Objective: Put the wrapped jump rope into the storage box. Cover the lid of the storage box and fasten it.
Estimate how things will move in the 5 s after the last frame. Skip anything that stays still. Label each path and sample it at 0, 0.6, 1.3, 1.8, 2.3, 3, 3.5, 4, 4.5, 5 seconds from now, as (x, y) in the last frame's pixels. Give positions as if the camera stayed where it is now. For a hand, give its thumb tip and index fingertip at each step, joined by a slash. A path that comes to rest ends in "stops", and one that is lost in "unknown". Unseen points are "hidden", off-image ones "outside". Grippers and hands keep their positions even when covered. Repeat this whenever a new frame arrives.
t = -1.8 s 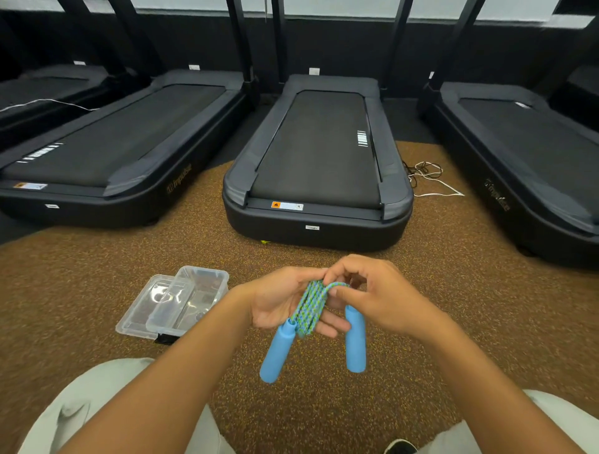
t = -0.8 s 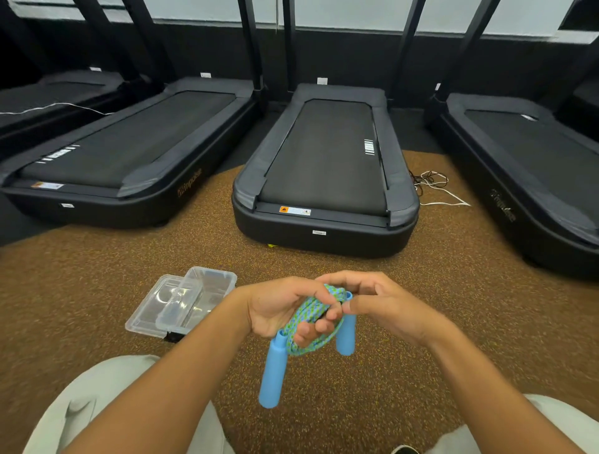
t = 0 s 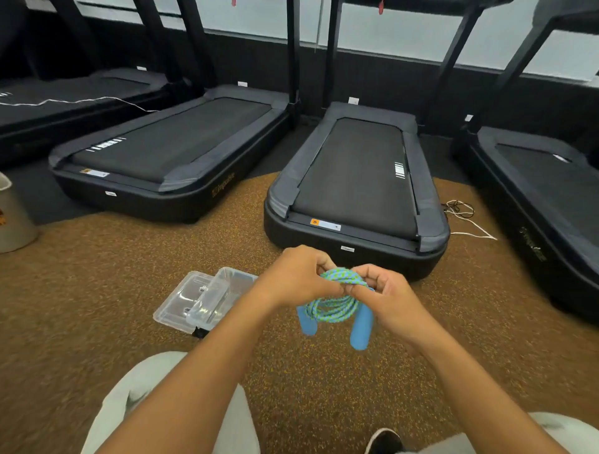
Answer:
green jump rope with blue handles: (334, 300) (256, 264) (227, 283) (232, 301) (231, 306) stops
clear plastic lid with black handle: (190, 301) (190, 301) (190, 301) (190, 301) (190, 301) (190, 301) (190, 301) (187, 302) (189, 302) (169, 281)
left hand: (345, 293)/(337, 283) (263, 254)/(266, 251) (232, 272)/(232, 270) (240, 289)/(241, 287) (236, 292)/(230, 289) (170, 288)/(173, 285) (165, 298)/(161, 297) (163, 320)/(147, 323) (161, 324)/(157, 321) (138, 306)/(143, 302)
right hand: (344, 289)/(340, 281) (274, 247)/(249, 253) (220, 285)/(219, 283) (228, 298)/(229, 301) (222, 302)/(229, 306) (222, 262)/(217, 260) (198, 271)/(195, 271) (197, 280)/(200, 275) (202, 280)/(208, 279) (182, 246)/(185, 260)

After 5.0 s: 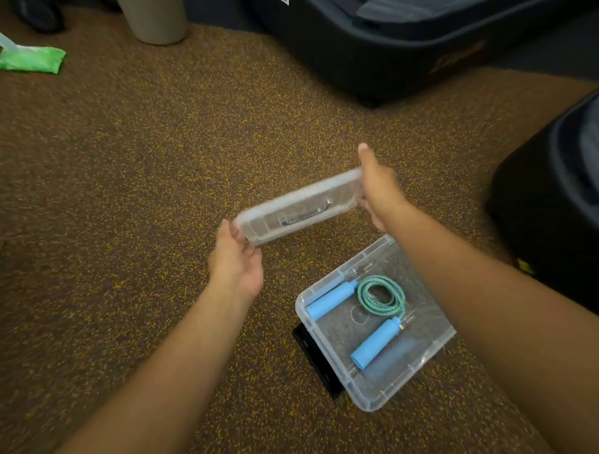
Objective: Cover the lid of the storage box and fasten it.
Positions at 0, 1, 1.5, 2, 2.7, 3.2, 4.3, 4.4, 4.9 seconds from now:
clear plastic lid with black handle: (302, 206) (366, 289) (377, 313) (377, 313) (380, 316) (371, 316) (370, 315) (369, 315) (387, 318)
left hand: (238, 224)/(249, 219) (313, 324)/(296, 309) (319, 345)/(311, 339) (326, 343)/(316, 342) (354, 332)/(345, 271) (391, 275)/(426, 214) (387, 274)/(426, 238) (387, 272)/(426, 235) (313, 374)/(342, 321)
right hand: (355, 150)/(345, 177) (438, 254)/(434, 251) (449, 274)/(447, 268) (445, 278)/(444, 270) (442, 281)/(466, 266) (444, 283)/(468, 260) (418, 310)/(459, 275) (415, 308)/(459, 275) (349, 394)/(387, 354)

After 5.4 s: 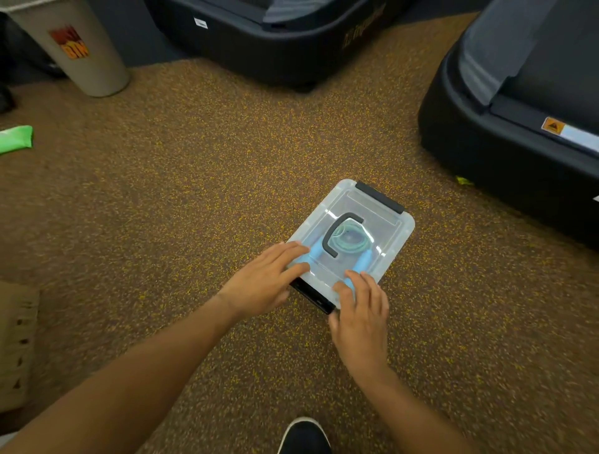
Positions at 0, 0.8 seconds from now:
left hand: (287, 291)/(304, 266) (297, 277)/(302, 263)
right hand: (335, 317)/(341, 287) (326, 305)/(338, 294)

